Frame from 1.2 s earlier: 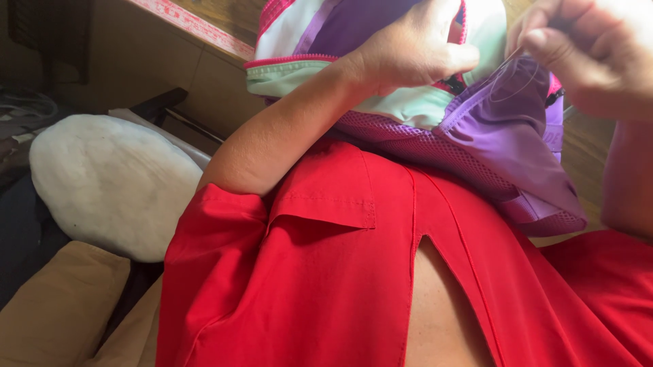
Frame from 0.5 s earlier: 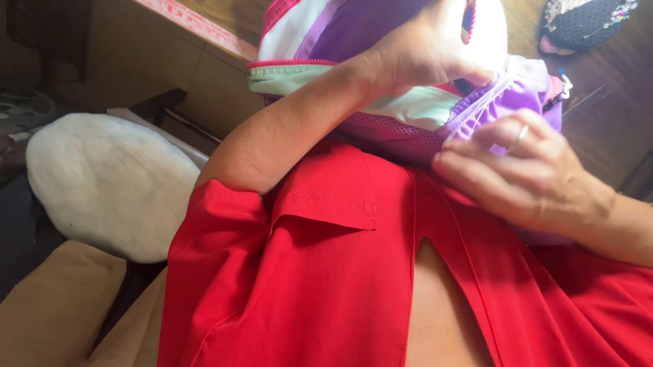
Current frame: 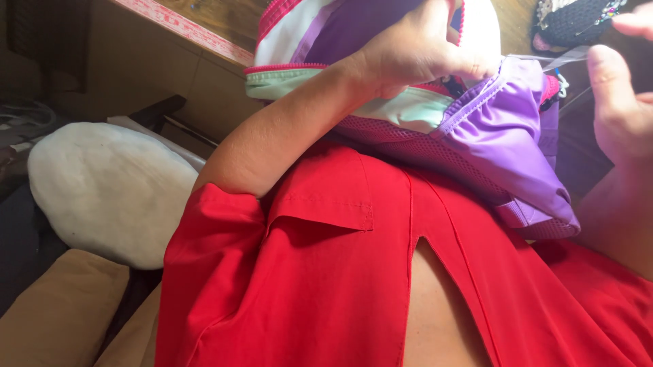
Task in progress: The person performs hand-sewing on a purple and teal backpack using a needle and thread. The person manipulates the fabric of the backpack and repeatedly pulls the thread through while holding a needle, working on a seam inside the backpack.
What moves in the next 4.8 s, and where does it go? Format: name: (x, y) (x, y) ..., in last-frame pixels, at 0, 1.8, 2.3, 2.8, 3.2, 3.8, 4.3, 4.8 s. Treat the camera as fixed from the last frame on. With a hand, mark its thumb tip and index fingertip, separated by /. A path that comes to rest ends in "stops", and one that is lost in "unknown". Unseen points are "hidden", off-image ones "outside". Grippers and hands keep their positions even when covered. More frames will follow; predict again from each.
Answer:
sewing needle with white thread: hidden hidden (530, 110) (507, 90) (508, 92) (499, 94) (493, 87) (490, 88)
left hand: (488, 73)/(483, 32) (493, 67)/(487, 72) (485, 90)/(492, 85) (477, 100)/(484, 83) (477, 100)/(478, 88) (473, 108)/(480, 88) (464, 105)/(454, 98) (463, 104)/(448, 95)

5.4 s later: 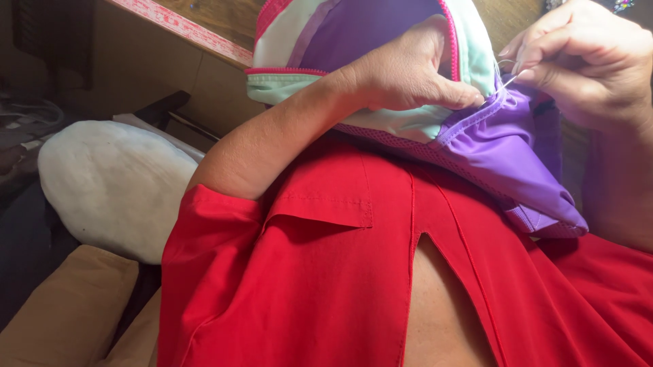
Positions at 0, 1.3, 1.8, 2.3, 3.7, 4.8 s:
sewing needle with white thread: (508, 83) (570, 158) (545, 91) (572, 93) (494, 97) (496, 100)
left hand: (479, 101)/(485, 96) (501, 59)/(496, 68) (476, 89)/(483, 77) (474, 95)/(484, 70) (476, 96)/(476, 77) (464, 108)/(469, 95)
right hand: (509, 71)/(524, 70) (640, 279)/(620, 258) (533, 106)/(547, 75) (620, 143)/(594, 130) (525, 88)/(520, 96) (508, 77)/(508, 85)

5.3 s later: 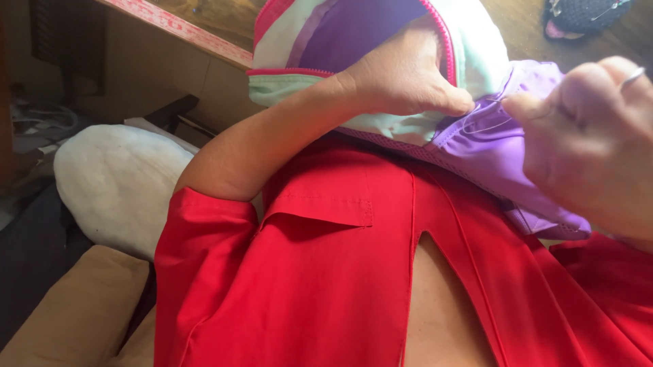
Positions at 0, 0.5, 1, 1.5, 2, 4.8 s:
purple and teal backpack: (423, 100) (427, 103) (447, 104) (446, 107) (456, 108) (543, 271)
sewing needle with white thread: (490, 106) (469, 100) (488, 113) (494, 125) (494, 125) hidden
left hand: (464, 103)/(461, 93) (440, 100)/(420, 83) (460, 83)/(475, 71) (450, 93)/(448, 94) (369, 73)/(385, 85) (574, 192)/(532, 184)
right hand: (519, 94)/(536, 127) (492, 100)/(493, 114) (512, 113)/(494, 127) (484, 143)/(517, 110) (489, 156)/(553, 87) (497, 226)/(613, 249)

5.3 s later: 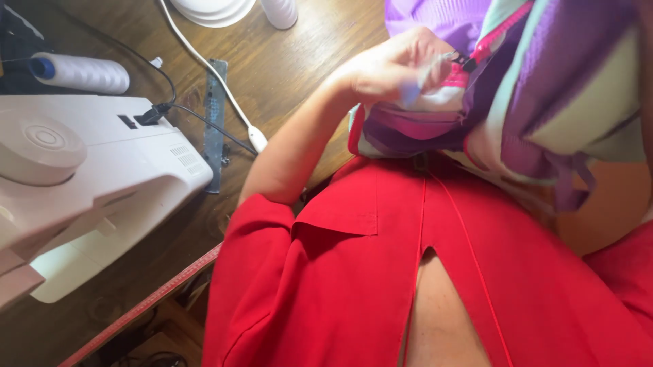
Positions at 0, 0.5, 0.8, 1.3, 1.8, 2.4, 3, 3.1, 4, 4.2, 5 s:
purple and teal backpack: (500, 87) (437, 60) (448, 69) (442, 65) (437, 68) (450, 11) (446, 20) (436, 29) (439, 48) (442, 53) (469, 69)
sewing needle with white thread: hidden hidden (420, 82) (473, 66) (379, 34) hidden hidden hidden hidden hidden hidden
left hand: (449, 67)/(419, 84) (410, 50)/(378, 68) (404, 73)/(398, 65) (411, 62)/(405, 60) (411, 65)/(401, 58) (410, 53)/(387, 75) (370, 32)/(357, 50) (398, 38)/(388, 18) (419, 28)/(409, 34) (416, 40)/(410, 38) (438, 59)/(418, 63)

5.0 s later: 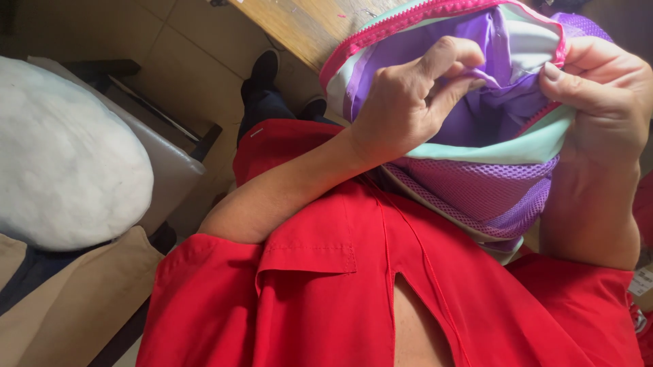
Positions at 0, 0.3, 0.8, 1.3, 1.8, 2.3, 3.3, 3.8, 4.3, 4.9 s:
purple and teal backpack: (469, 127) (468, 135) (467, 144) (466, 142) (468, 142) (475, 143) (484, 146) (486, 140) (483, 148) (500, 115)
left hand: (482, 85)/(478, 61) (492, 80)/(494, 68) (509, 116)/(502, 113) (497, 105)/(495, 97) (502, 128)/(501, 104) (518, 149)/(521, 133) (503, 169)/(518, 146) (477, 126)/(491, 114) (497, 156)/(521, 61) (472, 86)/(486, 53)
right hand: (543, 69)/(545, 54) (539, 80)/(544, 61) (544, 87)/(555, 73) (537, 82)/(545, 70) (538, 86)/(556, 78) (540, 117)/(561, 103) (559, 120)/(579, 107) (555, 110)/(572, 85) (538, 114)/(537, 90) (496, 61)/(533, 29)

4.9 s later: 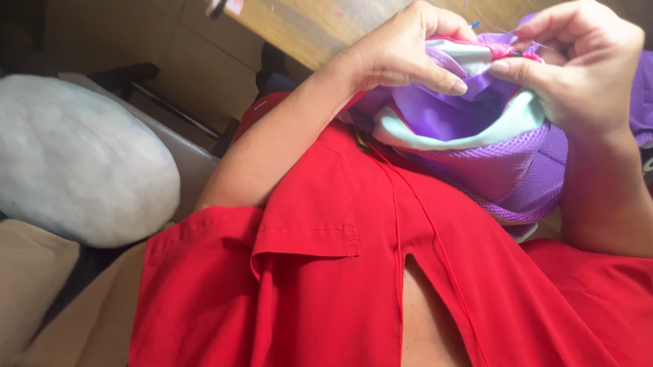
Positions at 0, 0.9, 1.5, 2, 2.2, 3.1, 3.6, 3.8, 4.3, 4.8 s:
purple and teal backpack: (495, 122) (486, 95) (481, 98) (478, 98) (480, 101) (478, 102) (475, 100) (472, 95) (474, 96) (478, 97)
sewing needle with white thread: (531, 49) (502, 54) (494, 44) (496, 42) (490, 39) (490, 55) (480, 56) (477, 53) (469, 73) (468, 66)
left hand: (464, 97)/(478, 62) (469, 60)/(486, 44) (472, 56)/(478, 51) (468, 53)/(479, 50) (467, 53)/(481, 43) (460, 85)/(467, 56) (456, 81)/(467, 51) (456, 76)/(468, 48) (459, 59)/(481, 45) (466, 55)/(487, 46)
right hand: (490, 67)/(528, 32) (517, 33)/(510, 40) (511, 10)/(501, 29) (503, 6)/(494, 26) (492, 19)/(488, 30) (494, 45)/(489, 41) (485, 47)/(475, 31) (480, 60)/(469, 30) (477, 63)/(469, 36) (507, 55)/(465, 79)

